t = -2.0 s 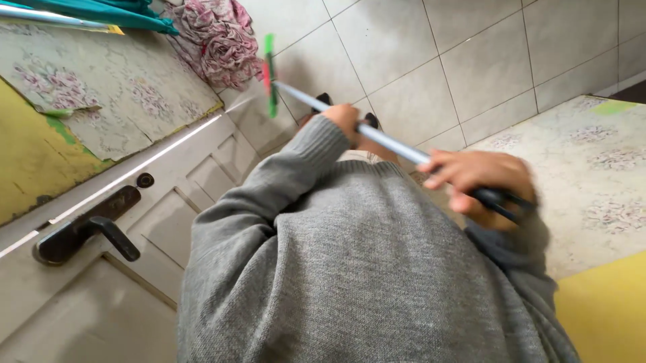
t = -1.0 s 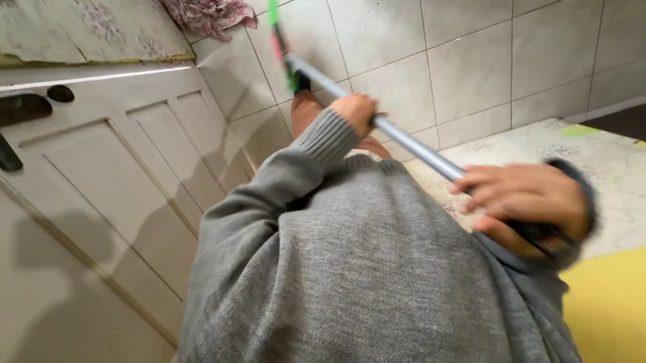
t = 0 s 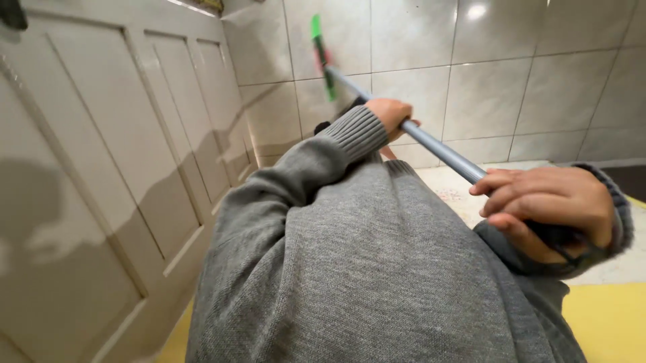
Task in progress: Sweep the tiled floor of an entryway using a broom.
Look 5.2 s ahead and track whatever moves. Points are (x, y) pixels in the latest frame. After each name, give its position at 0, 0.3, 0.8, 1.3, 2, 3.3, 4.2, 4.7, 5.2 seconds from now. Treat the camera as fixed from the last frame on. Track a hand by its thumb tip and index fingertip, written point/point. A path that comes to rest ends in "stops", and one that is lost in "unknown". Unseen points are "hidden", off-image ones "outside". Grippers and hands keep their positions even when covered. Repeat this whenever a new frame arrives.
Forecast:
green and red broom with grey handle: (410, 128) (321, 153) (368, 147) (304, 121) (389, 121) (320, 182) (263, 202) (334, 186) (294, 190)
left hand: (422, 125)/(402, 127) (332, 142)/(323, 148) (391, 126)/(384, 127) (309, 107)/(314, 100) (404, 104)/(405, 92) (329, 153)/(332, 145) (271, 146)/(284, 142) (337, 147)/(343, 145) (279, 146)/(283, 143)
right hand: (492, 224)/(494, 222) (353, 195)/(360, 196) (368, 244)/(382, 247) (326, 189)/(347, 193) (450, 220)/(480, 223) (355, 200)/(362, 205) (250, 284)/(245, 282) (306, 243)/(304, 229) (302, 246)/(298, 231)

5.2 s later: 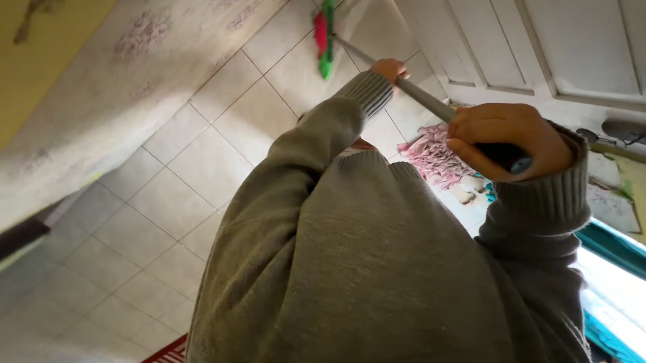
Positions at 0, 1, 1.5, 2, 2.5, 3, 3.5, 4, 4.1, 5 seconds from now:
green and red broom with grey handle: (402, 84) (279, 137) (299, 163) (279, 159) (382, 96) (356, 138) (415, 76) (467, 85) (471, 88) (472, 113)
left hand: (406, 77)/(403, 83) (305, 110)/(295, 117) (332, 152)/(324, 144) (292, 136)/(287, 142) (382, 81)/(380, 83) (348, 142)/(338, 133) (403, 72)/(389, 76) (445, 89)/(434, 96) (449, 93)/(434, 99) (446, 115)/(431, 114)
right hand: (446, 144)/(458, 160) (292, 192)/(298, 190) (335, 273)/(347, 274) (297, 218)/(309, 218) (413, 172)/(431, 184) (426, 189)/(441, 194) (496, 134)/(503, 143) (584, 148)/(584, 162) (582, 167)/(594, 181) (583, 184)/(577, 195)

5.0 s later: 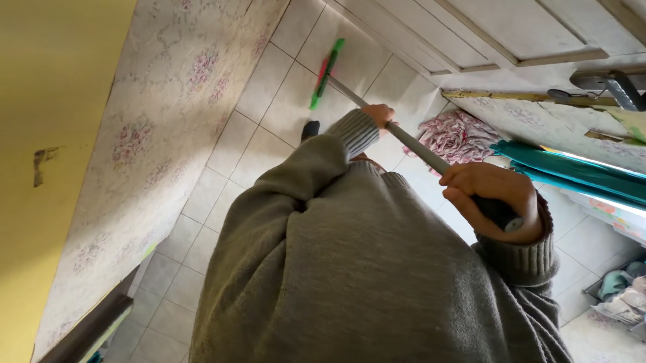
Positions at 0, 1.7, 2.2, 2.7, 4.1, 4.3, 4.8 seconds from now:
green and red broom with grey handle: (394, 128) (378, 123) (383, 145) (373, 203) (329, 257) (325, 217) (298, 257)
left hand: (399, 125)/(386, 127) (370, 115)/(368, 126) (375, 143)/(367, 148) (370, 189)/(363, 186) (313, 227)/(322, 225) (312, 187)/(323, 185) (293, 222)/(298, 228)
right hand: (447, 191)/(450, 200) (394, 184)/(391, 187) (392, 215)/(388, 226) (379, 261)/(363, 281) outside (290, 322)/(279, 324) (262, 347)/(251, 352)

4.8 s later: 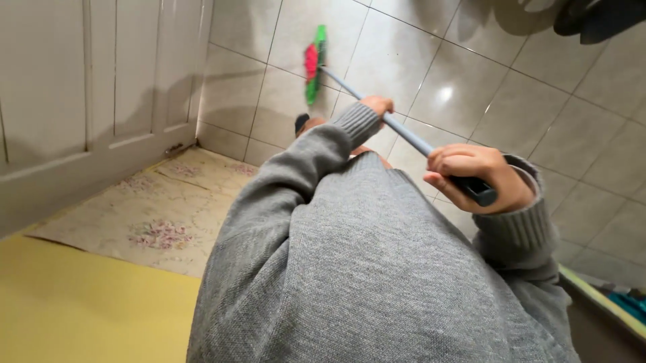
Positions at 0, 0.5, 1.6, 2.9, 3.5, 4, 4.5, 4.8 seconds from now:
green and red broom with grey handle: (390, 121) (342, 149) (301, 147) (288, 70) (411, 54) (381, 26) (423, 85) (401, 52)
left hand: (382, 121)/(390, 114) (349, 153)/(344, 149) (315, 156)/(316, 153) (294, 87)/(298, 84) (395, 82)/(409, 79) (364, 52)/(367, 52) (392, 114)/(398, 117) (365, 77)/(362, 77)
right hand: (424, 178)/(439, 188) (396, 241)/(405, 234) (315, 240)/(333, 237) (309, 92)/(323, 97) (452, 61)/(465, 85) (416, 23)/(417, 43) (444, 60)/(456, 87) (455, 94)/(466, 89)

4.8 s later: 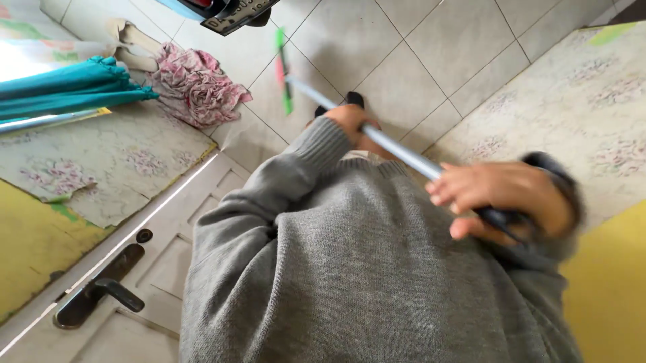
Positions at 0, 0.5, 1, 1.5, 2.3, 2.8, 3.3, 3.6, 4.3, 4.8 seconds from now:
green and red broom with grey handle: (370, 132) (392, 118) (412, 124) (366, 94) (447, 68) (483, 43) outside outside outside outside
left hand: (363, 129)/(361, 127) (382, 122)/(384, 111) (401, 122)/(406, 121) (350, 97)/(345, 94) (410, 84)/(405, 80) (437, 63)/(432, 61) (484, 6)/(488, 6) outside outside outside
right hand: (450, 235)/(451, 213) (434, 172)/(448, 190) (471, 220)/(476, 231) (440, 122)/(436, 128) (600, 92)/(592, 97) (610, 48)/(612, 73) outside outside outside outside

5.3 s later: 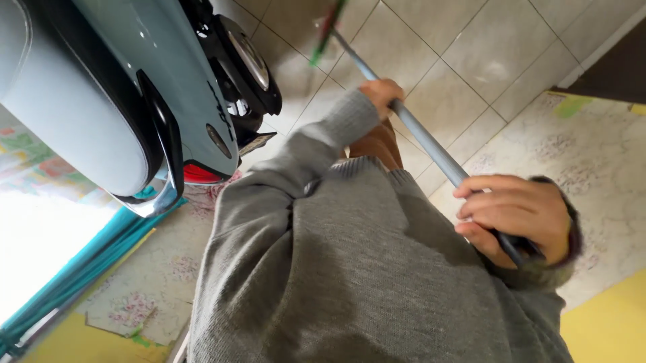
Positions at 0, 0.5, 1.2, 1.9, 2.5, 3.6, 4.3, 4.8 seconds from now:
green and red broom with grey handle: (399, 108) (344, 62) (444, 93) (446, 110) (428, 219) (374, 234) (324, 321) (369, 240)
left hand: (387, 109)/(396, 106) (329, 41)/(319, 37) (414, 104)/(416, 101) (419, 111)/(421, 111) (406, 217)/(409, 214) (354, 206)/(359, 205) (302, 298)/(304, 289) (349, 201)/(355, 206)
right hand: (456, 219)/(464, 220) (384, 110)/(386, 106) (580, 191)/(561, 185) (501, 170)/(498, 187) (437, 336)/(430, 334) (343, 303)/(334, 301) outside (340, 318)/(338, 319)

